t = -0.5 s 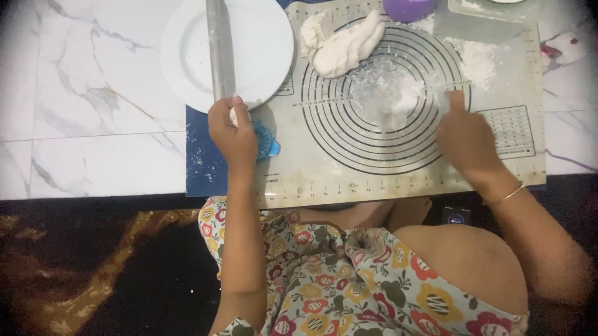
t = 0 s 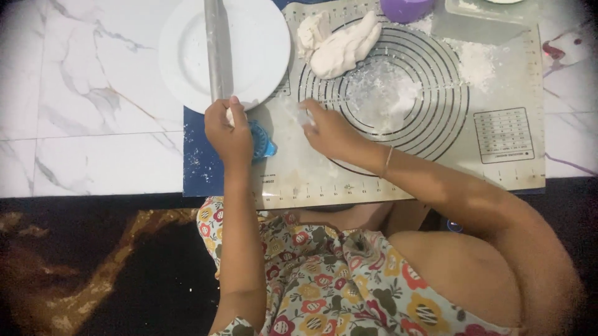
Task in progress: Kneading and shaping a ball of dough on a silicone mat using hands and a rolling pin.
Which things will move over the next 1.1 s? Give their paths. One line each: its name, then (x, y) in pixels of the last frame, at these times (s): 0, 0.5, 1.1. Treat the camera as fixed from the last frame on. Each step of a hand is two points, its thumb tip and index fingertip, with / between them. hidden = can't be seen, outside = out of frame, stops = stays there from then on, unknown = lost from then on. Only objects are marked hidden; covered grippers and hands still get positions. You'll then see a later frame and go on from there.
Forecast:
small clear plastic scraper: (306, 117) (381, 94) (391, 78)
right hand: (306, 128)/(301, 107) (389, 109)/(387, 91) (398, 96)/(398, 77)

